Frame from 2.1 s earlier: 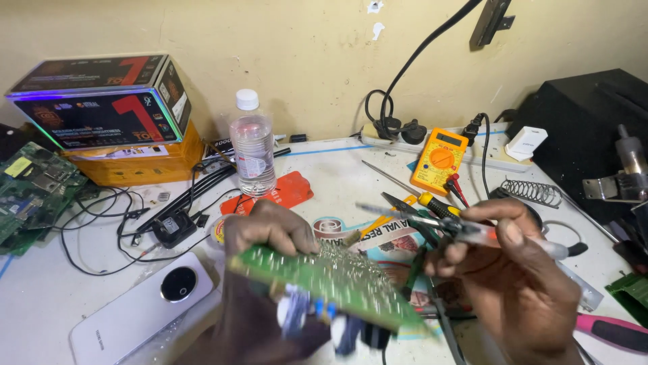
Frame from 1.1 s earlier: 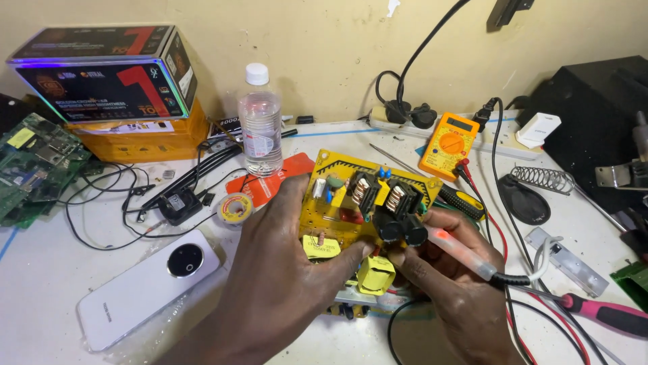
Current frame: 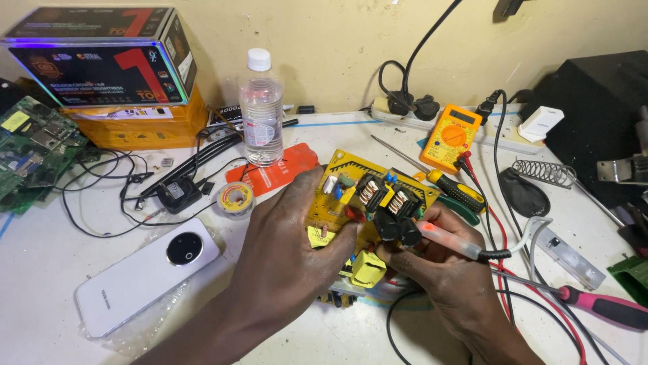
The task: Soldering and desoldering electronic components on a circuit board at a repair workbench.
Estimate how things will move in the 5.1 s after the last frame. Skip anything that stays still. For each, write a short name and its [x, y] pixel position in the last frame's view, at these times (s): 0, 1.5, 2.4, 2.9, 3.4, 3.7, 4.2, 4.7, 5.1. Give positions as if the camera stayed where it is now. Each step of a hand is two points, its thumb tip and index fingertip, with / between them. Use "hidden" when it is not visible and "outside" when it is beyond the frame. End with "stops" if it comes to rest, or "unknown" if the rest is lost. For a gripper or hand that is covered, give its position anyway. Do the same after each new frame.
green and yellow circuit board: [370, 225] [338, 198] [292, 214] stops
translucent-handled soldering iron: [440, 236] [409, 269] [387, 240] [384, 242] [381, 244] [378, 248] [380, 244] [380, 250] [380, 251]
left hand: [355, 226]/[323, 166] [356, 256]/[331, 236] [289, 262]/[290, 236] [282, 245]/[286, 224] [286, 246]/[288, 224] [285, 248]/[286, 227] [286, 247]/[285, 225] [284, 247]/[285, 232] [281, 246]/[283, 230]
right hand: [381, 253]/[413, 238] [379, 259]/[373, 222] [404, 241]/[380, 228] [397, 240]/[376, 236] [395, 243]/[375, 233] [391, 251]/[373, 241] [398, 249]/[378, 236] [391, 252]/[376, 242] [391, 253]/[374, 243]

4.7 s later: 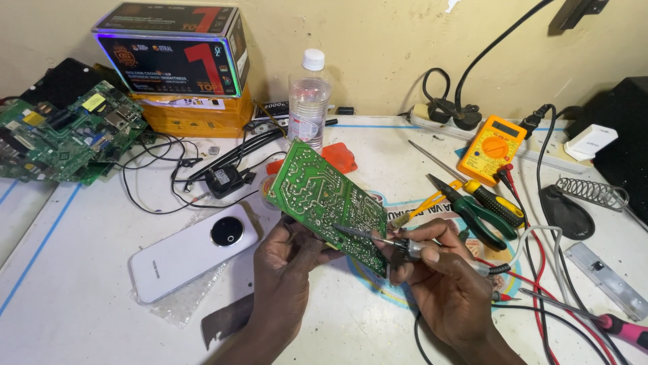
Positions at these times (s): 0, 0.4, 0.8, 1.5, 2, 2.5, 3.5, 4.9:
right hand: [427, 251]/[411, 240] [426, 252]/[409, 241] [425, 254]/[408, 242] [426, 255]/[409, 242] [422, 259]/[404, 242] [424, 258]/[408, 240] [420, 262]/[405, 241] [413, 253]/[402, 237]

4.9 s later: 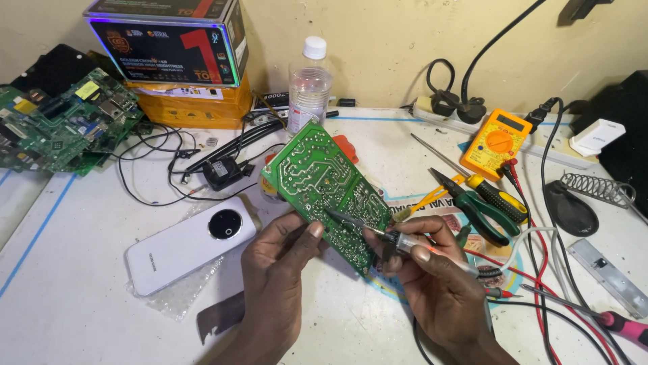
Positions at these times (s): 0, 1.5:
translucent-handled soldering iron: [405, 242] [422, 233]
left hand: [320, 227]/[322, 213] [321, 229]/[302, 228]
right hand: [416, 250]/[405, 233] [435, 240]/[416, 223]

